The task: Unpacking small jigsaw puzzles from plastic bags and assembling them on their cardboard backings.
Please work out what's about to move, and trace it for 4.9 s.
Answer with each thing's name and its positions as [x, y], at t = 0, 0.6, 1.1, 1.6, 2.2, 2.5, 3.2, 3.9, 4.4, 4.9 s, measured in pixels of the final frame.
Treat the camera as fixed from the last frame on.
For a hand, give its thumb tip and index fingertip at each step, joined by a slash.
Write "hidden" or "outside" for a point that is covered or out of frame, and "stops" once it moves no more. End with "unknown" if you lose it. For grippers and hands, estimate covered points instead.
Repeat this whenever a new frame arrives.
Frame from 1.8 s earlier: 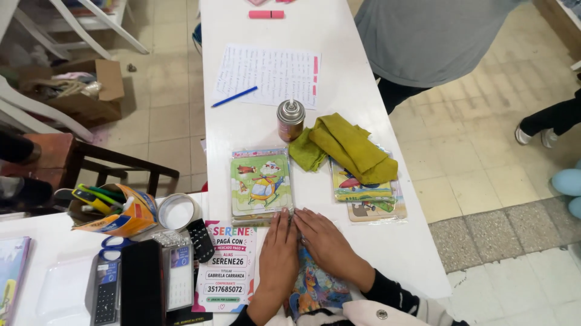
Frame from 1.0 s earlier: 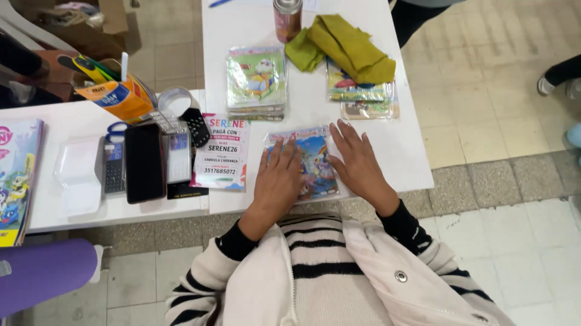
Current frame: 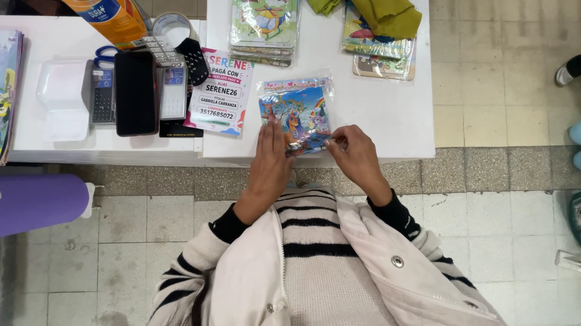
bagged unicorn puzzle: [296, 118] [320, 119] [322, 119] [319, 126] [325, 130] [324, 131] [324, 130] [320, 136] [328, 125] [312, 124]
left hand: [292, 160]/[275, 121] [303, 103]/[284, 61] [300, 103]/[302, 90] [283, 83]/[303, 99] [286, 81]/[308, 100] [305, 105]/[306, 98] [307, 100]/[297, 96] [305, 101]/[307, 87] [296, 131]/[305, 116] [277, 103]/[284, 103]
right hand: [327, 142]/[335, 136] [361, 109]/[363, 107] [356, 91]/[357, 82] [306, 91]/[304, 80] [302, 97]/[306, 89] [305, 90]/[307, 86] [338, 97]/[339, 91] [333, 110]/[331, 74] [346, 97]/[348, 69] [350, 93]/[345, 94]

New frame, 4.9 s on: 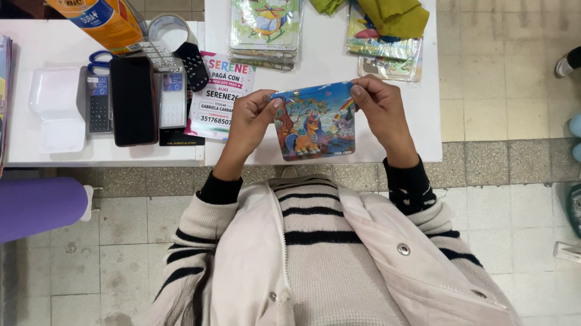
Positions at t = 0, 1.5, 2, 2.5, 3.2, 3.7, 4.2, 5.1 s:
bagged unicorn puzzle: [315, 120] [293, 18] [286, 25] [287, 27] [291, 10] stops
blue-bordered airplane puzzle board: [379, 42] [379, 42] [379, 42] [419, 45] [368, 83] [363, 96] [372, 101] [390, 117]
bunch of airplane jigsaw pieces: hidden hidden hidden hidden [352, 87] [346, 98] [354, 103] [367, 117]
clear plastic wrapper: hidden hidden hidden hidden [352, 85] [346, 96] [354, 100] [367, 115]
left hand: [279, 100]/[286, 100] [264, 27]/outside [278, 77]/[279, 47] [290, 82]/[279, 55] [342, 156]/[339, 127] [336, 157]/[334, 141] [338, 147]/[337, 130] [345, 134]/[348, 98]
right hand: [352, 89]/[347, 89] [326, 2]/outside [306, 22]/[317, 21] [346, 79]/[361, 46] [375, 104]/[395, 89] [376, 111]/[384, 100] [372, 129]/[370, 116] [399, 135]/[406, 116]

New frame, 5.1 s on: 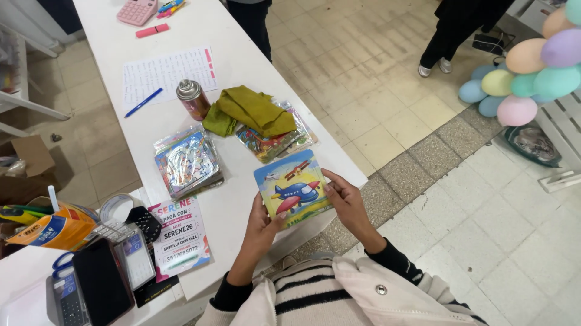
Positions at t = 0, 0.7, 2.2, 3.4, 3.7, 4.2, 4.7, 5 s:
blue-bordered airplane puzzle board: [293, 188] [320, 232] [271, 218] [279, 186] [303, 166] [299, 161] [282, 162] [293, 163]
bunch of airplane jigsaw pieces: [294, 190] [322, 241] [269, 223] [278, 187] [302, 163] [300, 158] [284, 160] [287, 175]
clear plastic wrapper: [293, 188] [320, 218] [284, 214] [261, 199] [255, 219] [248, 201] hidden hidden
left hand: [285, 212]/[272, 185] [306, 245]/[299, 219] [255, 222]/[265, 215] [245, 200]/[252, 196] [242, 201]/[249, 195] [258, 199]/[234, 180] [250, 182]/[236, 165] [251, 184]/[259, 172]
right hand: [325, 187]/[322, 171] [356, 223]/[350, 225] [318, 196]/[316, 172] [309, 179]/[304, 169] [328, 157]/[324, 148] [326, 158]/[322, 146] [308, 169]/[302, 151] [306, 167]/[296, 159]

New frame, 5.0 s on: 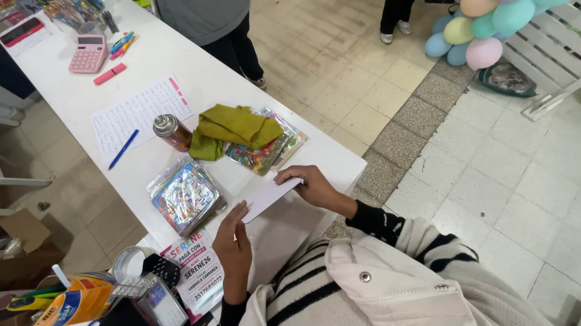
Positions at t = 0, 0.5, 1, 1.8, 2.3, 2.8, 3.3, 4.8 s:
blue-bordered airplane puzzle board: [271, 198] [283, 209] [259, 192] [267, 200] [261, 198] [243, 200] [269, 212] [296, 179]
bunch of airplane jigsaw pieces: [269, 209] [280, 236] [280, 236] [280, 236] [280, 236] [280, 236] [280, 236] [273, 224]
left hand: [239, 221]/[244, 208] [258, 235]/[266, 224] [237, 216]/[238, 208] [256, 230]/[262, 208] [252, 225]/[252, 204] [243, 217]/[243, 211] [268, 227]/[265, 210] [301, 247]/[285, 213]
right hand: [291, 186]/[279, 182] [302, 201]/[290, 198] [288, 181]/[279, 168] [282, 194]/[269, 180] [278, 184]/[271, 181] [277, 192]/[276, 171] [275, 190]/[272, 167] [307, 157]/[303, 151]

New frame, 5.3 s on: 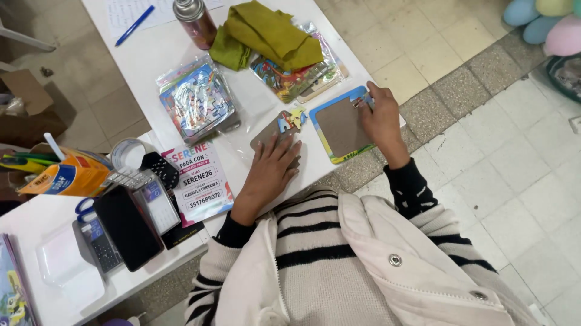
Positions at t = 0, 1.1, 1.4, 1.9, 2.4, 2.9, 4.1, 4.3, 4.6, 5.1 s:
red and yellow jigsaw piece: hidden hidden hidden hidden hidden hidden [288, 160] [288, 155] [285, 159] [277, 151]
left hand: [296, 172]/[298, 144] [286, 154]/[273, 130] [286, 152]/[273, 131] [281, 147]/[276, 128] [271, 156]/[262, 130] [272, 161]/[261, 130] [262, 148]/[254, 130] [275, 166]/[260, 143] [273, 181]/[266, 157] [268, 165]/[266, 155]
right hand: [364, 104]/[370, 83] [287, 143]/[279, 128] [286, 140]/[278, 128] [282, 145]/[279, 129] [290, 136]/[285, 123] [288, 150]/[281, 131] [287, 139]/[282, 111] [289, 167]/[295, 143] [288, 164]/[292, 149] [288, 149]/[284, 139]

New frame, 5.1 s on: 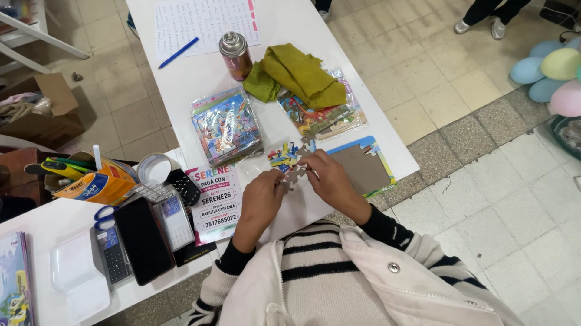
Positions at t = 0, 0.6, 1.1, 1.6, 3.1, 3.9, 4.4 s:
bunch of airplane jigsaw pieces: [289, 158] [286, 160] [278, 161] [273, 153] stops
green corner jigsaw piece: hidden [330, 204] [330, 204] [322, 191] [300, 177] [287, 170] hidden
left hand: [282, 186]/[282, 177] [276, 179]/[270, 157] [292, 186]/[290, 174] [287, 180]/[287, 167] [293, 173]/[297, 176] [284, 172]/[285, 166] [283, 174]/[283, 161]
right hand: [304, 173]/[301, 164] [302, 178]/[299, 158] [301, 178]/[296, 160] [328, 195]/[327, 178] [308, 183]/[309, 180] [313, 167]/[313, 147] [303, 151]/[310, 136]

